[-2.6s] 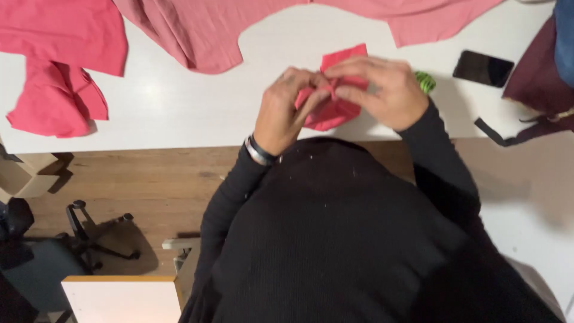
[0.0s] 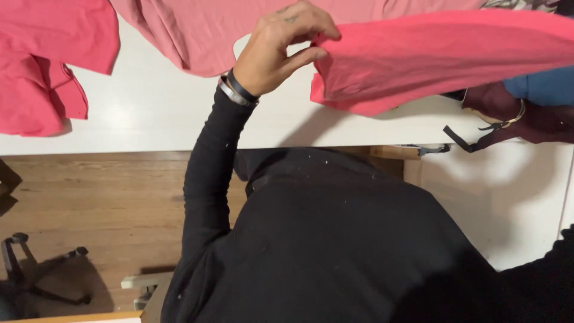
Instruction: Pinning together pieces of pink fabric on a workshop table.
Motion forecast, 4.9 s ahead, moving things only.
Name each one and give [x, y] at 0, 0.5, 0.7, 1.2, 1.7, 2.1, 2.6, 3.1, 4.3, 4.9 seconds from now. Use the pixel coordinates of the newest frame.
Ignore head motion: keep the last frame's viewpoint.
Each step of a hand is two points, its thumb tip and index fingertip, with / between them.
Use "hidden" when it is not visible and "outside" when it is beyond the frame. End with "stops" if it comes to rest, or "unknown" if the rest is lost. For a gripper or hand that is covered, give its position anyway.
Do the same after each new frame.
bright pink fabric sleeve piece: [430, 59] [437, 119] [391, 149] [319, 112] [292, 103] [288, 99] [289, 95] [289, 93] [309, 115] [312, 100]
left hand: [326, 48]/[330, 33] [313, 102]/[306, 59] [282, 174]/[264, 143] [263, 91]/[251, 77] [244, 83]/[241, 78] [263, 75]/[255, 74] [265, 74]/[255, 74] [260, 75]/[256, 74] [329, 61]/[334, 50] [328, 64]/[328, 58]

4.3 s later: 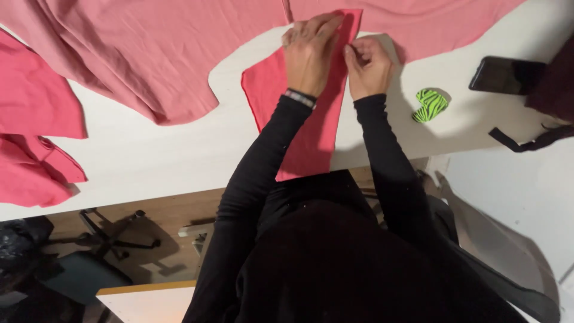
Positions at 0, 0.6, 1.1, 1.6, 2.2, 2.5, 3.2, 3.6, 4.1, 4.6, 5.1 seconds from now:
bright pink fabric sleeve piece: [314, 112] [315, 98] [312, 92] [307, 94] [312, 103] [312, 107] [313, 104] [311, 109] [308, 119] [301, 106] [302, 127]
left hand: [333, 36]/[337, 20] [332, 38]/[330, 30] [274, 106]/[276, 84] [272, 101]/[276, 88] [341, 15]/[336, 3] [339, 24]/[332, 18] [340, 35]/[331, 21] [332, 41]/[327, 32] [317, 63]/[312, 59] [314, 127]/[310, 125] [305, 19]/[309, 16]
right hand: [350, 49]/[355, 44] [355, 32]/[349, 10] [373, 24]/[377, 12] [355, 13]/[353, 6] [357, 13]/[356, 10] [357, 13]/[347, 7] [348, 26]/[345, 21] [339, 40]/[340, 33] [331, 61]/[331, 53] [330, 136]/[332, 124] [322, 137]/[321, 130]

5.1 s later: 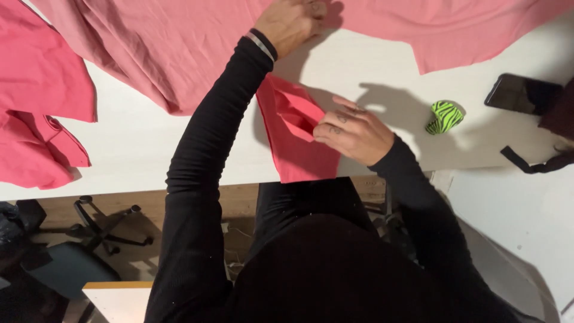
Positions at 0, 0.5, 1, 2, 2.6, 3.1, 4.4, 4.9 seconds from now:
bright pink fabric sleeve piece: [300, 133] [308, 137] [306, 126] [298, 122] [296, 118] [297, 110] stops
large light pink garment: [233, 20] [230, 16] [249, 19] [226, 25] [225, 15] outside outside outside
left hand: [310, 26]/[314, 23] [323, 14]/[323, 10] [301, 60]/[296, 56] [286, 37]/[292, 26] [291, 38]/[291, 27] [296, 20]/[290, 16] [310, 38]/[298, 22] [308, 37]/[309, 24]
right hand: [320, 143]/[320, 137] [324, 113]/[325, 107] [315, 54]/[318, 50] [308, 44]/[309, 40] [310, 45]/[312, 43] [308, 36]/[311, 30] [316, 28]/[320, 21] [318, 31]/[320, 23]

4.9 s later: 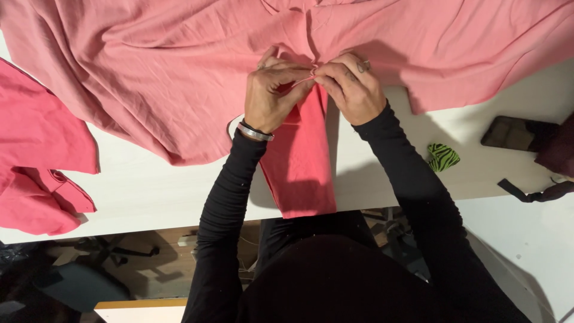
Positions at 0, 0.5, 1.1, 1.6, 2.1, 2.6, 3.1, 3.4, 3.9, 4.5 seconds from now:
bright pink fabric sleeve piece: [300, 153] [303, 150] [323, 145] [324, 160] [253, 193] [293, 169] [312, 181] [321, 174] [319, 170] [314, 168]
large light pink garment: [247, 43] [247, 39] [235, 28] [194, 34] [126, 58] [205, 64] [259, 56] [260, 55] [258, 54] [255, 61]
left hand: [311, 85]/[311, 73] [305, 86]/[308, 75] [296, 81]/[299, 73] [275, 71]/[275, 60] [244, 61]/[247, 63] [296, 104]/[299, 98] [314, 108]/[314, 99] [314, 104]/[309, 96] stops
right hand: [320, 78]/[323, 71] [333, 107]/[343, 99] [362, 165]/[378, 160] [372, 170]/[383, 167] [227, 274]/[236, 245] [370, 188]/[381, 175] [341, 96]/[336, 85] [339, 97]/[343, 92] [328, 104]/[334, 90] [330, 104]/[341, 91]

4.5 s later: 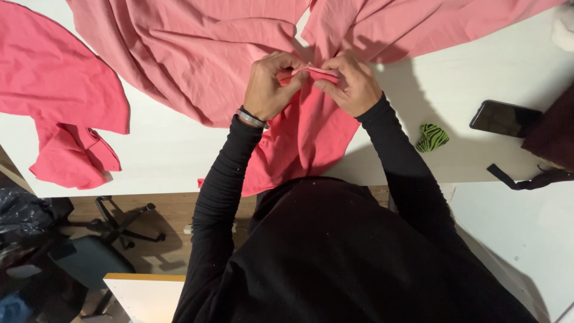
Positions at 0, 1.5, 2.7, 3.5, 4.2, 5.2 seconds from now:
large light pink garment: [251, 34] [241, 43] [248, 3] [250, 8] [250, 4] [250, 9]
green zebra-striped heart pincushion: [432, 137] [432, 137] [432, 137] [432, 137] [421, 131] [420, 136]
left hand: [304, 73]/[299, 69] [310, 82]/[308, 75] [286, 57]/[284, 57] [288, 63]/[285, 67] [294, 62]/[290, 65] [296, 66]/[291, 71]
right hand: [317, 81]/[327, 69] [322, 80]/[327, 74] [437, 168]/[446, 165] [438, 149]/[444, 149] [421, 142]/[427, 136] [436, 141]/[438, 137]

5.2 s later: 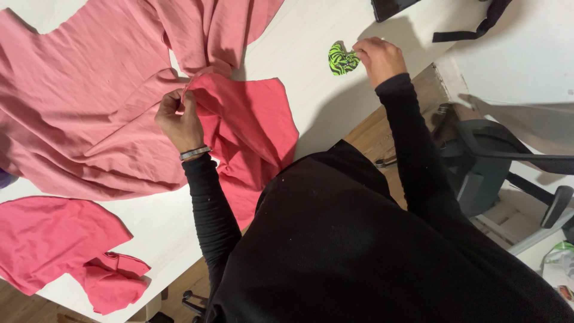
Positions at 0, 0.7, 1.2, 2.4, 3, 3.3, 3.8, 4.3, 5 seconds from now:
bright pink fabric sleeve piece: [248, 135] [247, 135] [237, 147] [238, 135] [243, 137] [243, 137] [240, 137] [218, 169] [214, 167]
large light pink garment: [118, 83] [132, 88] [133, 87] [136, 77] [136, 79] [136, 83] [137, 85] [117, 115] [132, 125]
green zebra-striped heart pincushion: [342, 59] [364, 24] [357, 25] stops
left hand: [188, 92]/[189, 97] [193, 92]/[192, 92] [198, 91]/[196, 92] [201, 91]/[199, 89] [204, 93]/[206, 88] [208, 91]/[211, 87] [207, 93]/[209, 85] [190, 132]/[156, 131] [171, 157]/[168, 162]
right hand: [358, 52]/[357, 48] [372, 30]/[372, 27] [211, 90]/[211, 85] [208, 82]/[206, 76] [211, 79]/[209, 76] [213, 77]/[210, 74] [211, 70]/[201, 55] [193, 101]/[193, 94] [215, 76]/[215, 77]

